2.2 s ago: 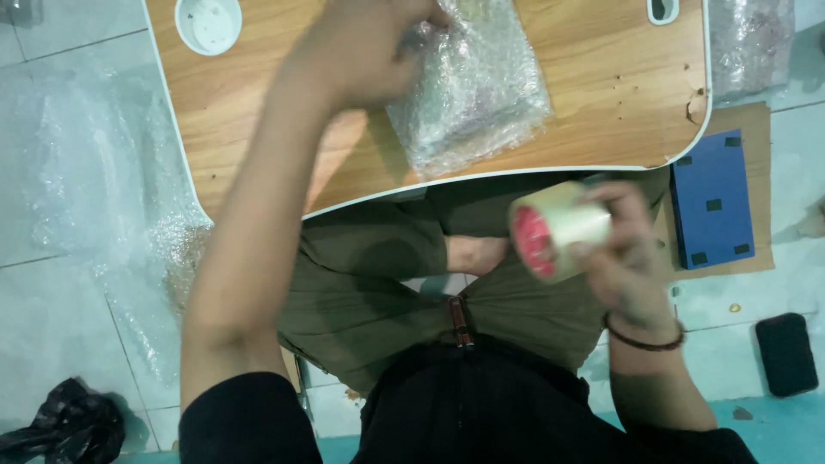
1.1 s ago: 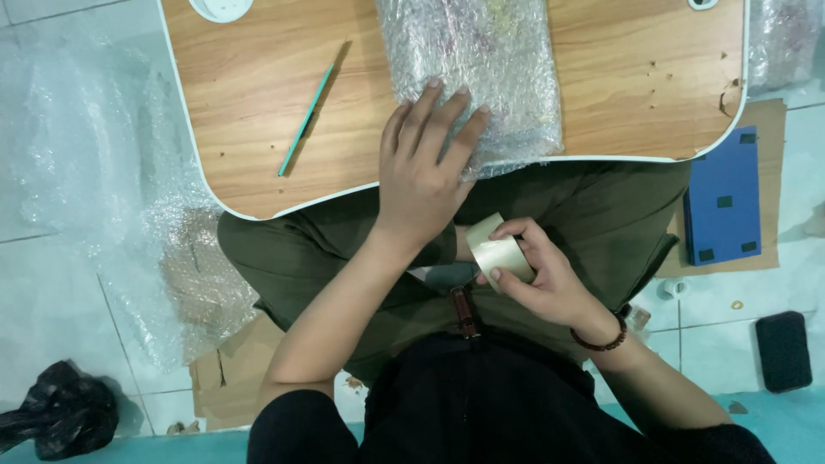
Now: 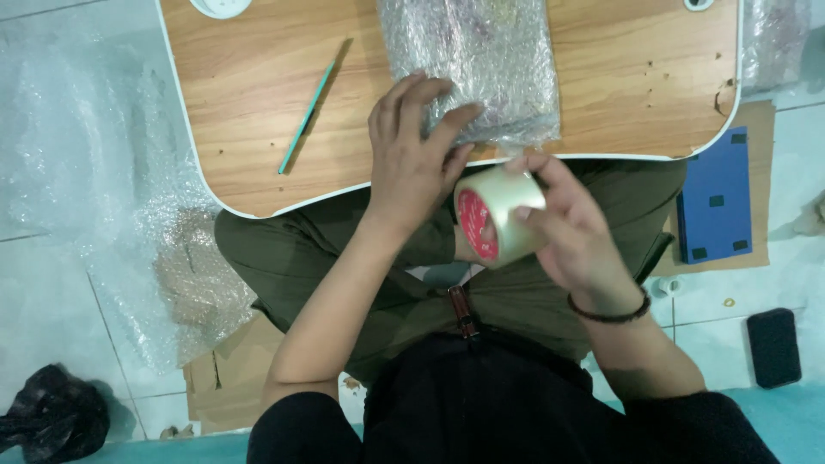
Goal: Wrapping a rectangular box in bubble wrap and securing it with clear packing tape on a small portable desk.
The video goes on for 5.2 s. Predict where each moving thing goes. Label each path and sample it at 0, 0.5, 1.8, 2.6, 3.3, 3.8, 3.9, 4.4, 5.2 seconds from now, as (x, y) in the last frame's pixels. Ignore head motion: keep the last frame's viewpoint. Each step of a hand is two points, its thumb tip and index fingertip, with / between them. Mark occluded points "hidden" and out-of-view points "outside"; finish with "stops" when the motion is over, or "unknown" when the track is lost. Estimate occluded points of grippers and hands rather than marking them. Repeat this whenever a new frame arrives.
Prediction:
bubble-wrapped rectangular box: (469, 46) (467, 46) (460, 51) (472, 45) (474, 46) (480, 62) stops
clear packing tape roll with red core: (500, 215) (500, 180) (491, 215) (498, 209) (500, 199) (510, 216) (512, 229) stops
left hand: (470, 145)/(474, 106) (468, 148)/(480, 103) (487, 169)/(479, 161) (484, 87)/(475, 83) (489, 87)/(490, 74) (470, 136)/(498, 91) (470, 139)/(498, 93) (473, 147)/(497, 94) (473, 154)/(486, 98)
right hand: (520, 219)/(514, 168) (516, 151)/(492, 121) (481, 265)/(505, 151) (496, 215)/(529, 145) (500, 211)/(533, 144) (512, 231)/(546, 176) (515, 237)/(546, 184) (506, 237)/(535, 201) (506, 244)/(538, 206)

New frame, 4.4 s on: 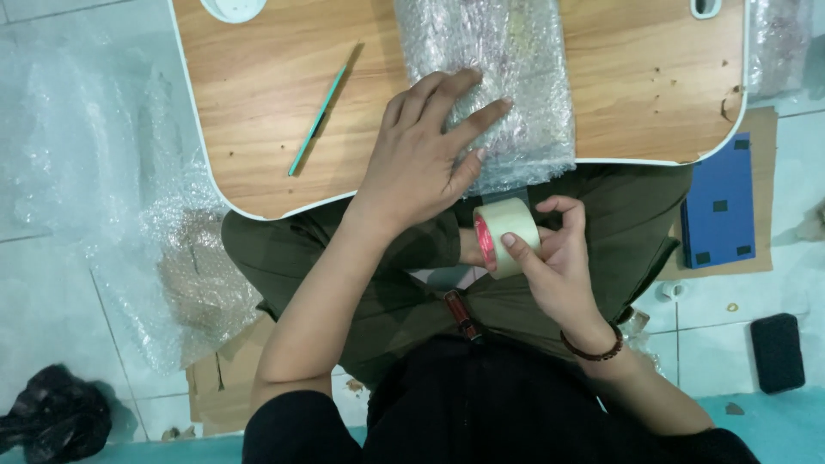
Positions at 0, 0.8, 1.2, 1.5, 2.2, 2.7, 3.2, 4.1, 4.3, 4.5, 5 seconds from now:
bubble-wrapped rectangular box: (486, 77) (485, 72) (487, 70) (487, 70) (487, 90) (483, 87) (486, 106) (460, 40) (498, 73) (510, 71) (525, 81)
clear packing tape roll with red core: (507, 237) (510, 235) (502, 220) (495, 213) (490, 204) hidden hidden (482, 111) (473, 62) (462, 51) (465, 64)
left hand: (478, 152)/(501, 99) (477, 158)/(491, 103) (477, 147)/(495, 110) (477, 161)/(503, 127) (483, 191)/(490, 136) (487, 196)/(504, 135) (488, 203)/(503, 159) (368, 113)/(377, 70) (384, 91)/(398, 57) (394, 91)/(383, 53) (422, 100)/(412, 29)
right hand: (510, 242)/(539, 206) (510, 249)/(542, 211) (501, 230)/(531, 194) (493, 215)/(519, 184) (489, 215)/(508, 187) (492, 190)/(494, 161) (503, 218)/(525, 174) (444, 178)/(464, 89) (468, 112)/(440, 11) (446, 95)/(434, 3) (453, 102)/(428, 25)

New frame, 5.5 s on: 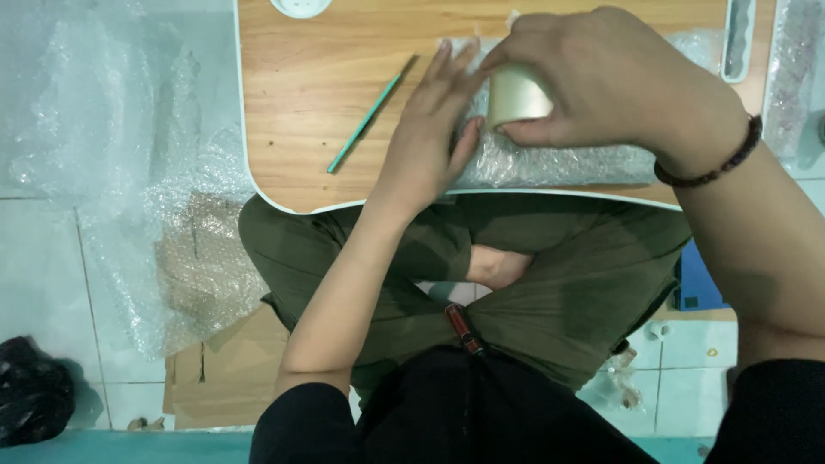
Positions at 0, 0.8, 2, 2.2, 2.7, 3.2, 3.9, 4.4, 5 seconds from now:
bubble-wrapped rectangular box: (574, 113) (561, 110) (556, 111) stops
clear packing tape roll with red core: (522, 98) (596, 102) (585, 107) (611, 107) (614, 102) (605, 112) (607, 115) (608, 118) (617, 116)
teal utility knife: (370, 116) (370, 116) (370, 116) (370, 116) (370, 116) (351, 106) (493, 124) (433, 113) (362, 101)
left hand: (479, 123)/(485, 70) (490, 131)/(481, 67) (549, 154)/(485, 70) (551, 149)/(486, 70) (545, 145)/(506, 60) (352, 124)/(338, 117) (475, 166)/(480, 109) (513, 128)/(504, 142) (367, 149)/(355, 96)
right hand: (510, 130)/(501, 59) (565, 90)/(577, 42) (544, 107)/(541, 54) (564, 77)/(574, 53) (570, 74)/(568, 63) (560, 66)/(569, 67) (556, 66)/(568, 65) (553, 70)/(565, 69) (566, 83)/(583, 64)

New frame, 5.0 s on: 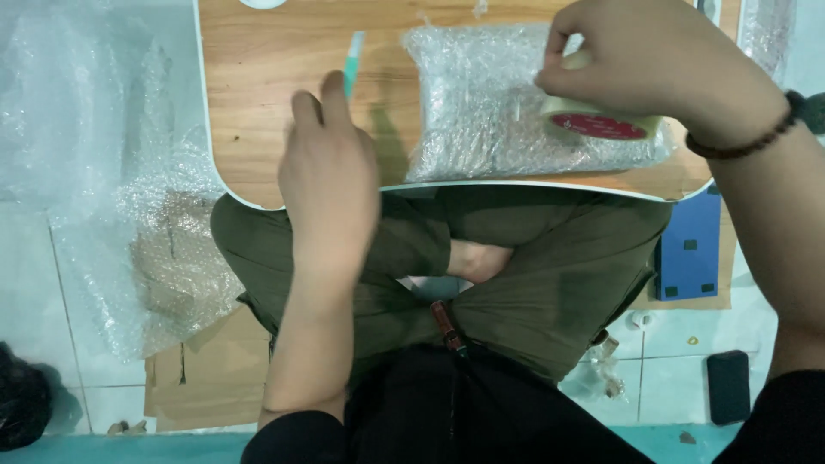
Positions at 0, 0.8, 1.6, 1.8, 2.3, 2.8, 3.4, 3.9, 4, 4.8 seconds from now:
bubble-wrapped rectangular box: (539, 101) (559, 100) (486, 116) (490, 120) (498, 102) (552, 78) (490, 75) (498, 79) stops
clear packing tape roll with red core: (603, 103) (726, 120) (741, 91) (732, 81) (754, 83) stops
left hand: (353, 138)/(340, 82) (540, 174)/(552, 96) (481, 218)/(504, 143) (500, 199)/(531, 165) (511, 173)/(537, 143) (409, 103)/(415, 78) (384, 136)/(391, 125) (400, 132)/(373, 126) (381, 97)/(365, 115) (419, 18)/outside
right hand: (553, 71)/(569, 52) (719, 92)/(748, 68) (658, 109)/(664, 77) (649, 106)/(655, 65) (558, 194)/(573, 172) (675, 111)/(678, 69) (605, 127)/(639, 89) (615, 125)/(631, 105) (639, 102)/(655, 82) (626, 4)/(616, 19)

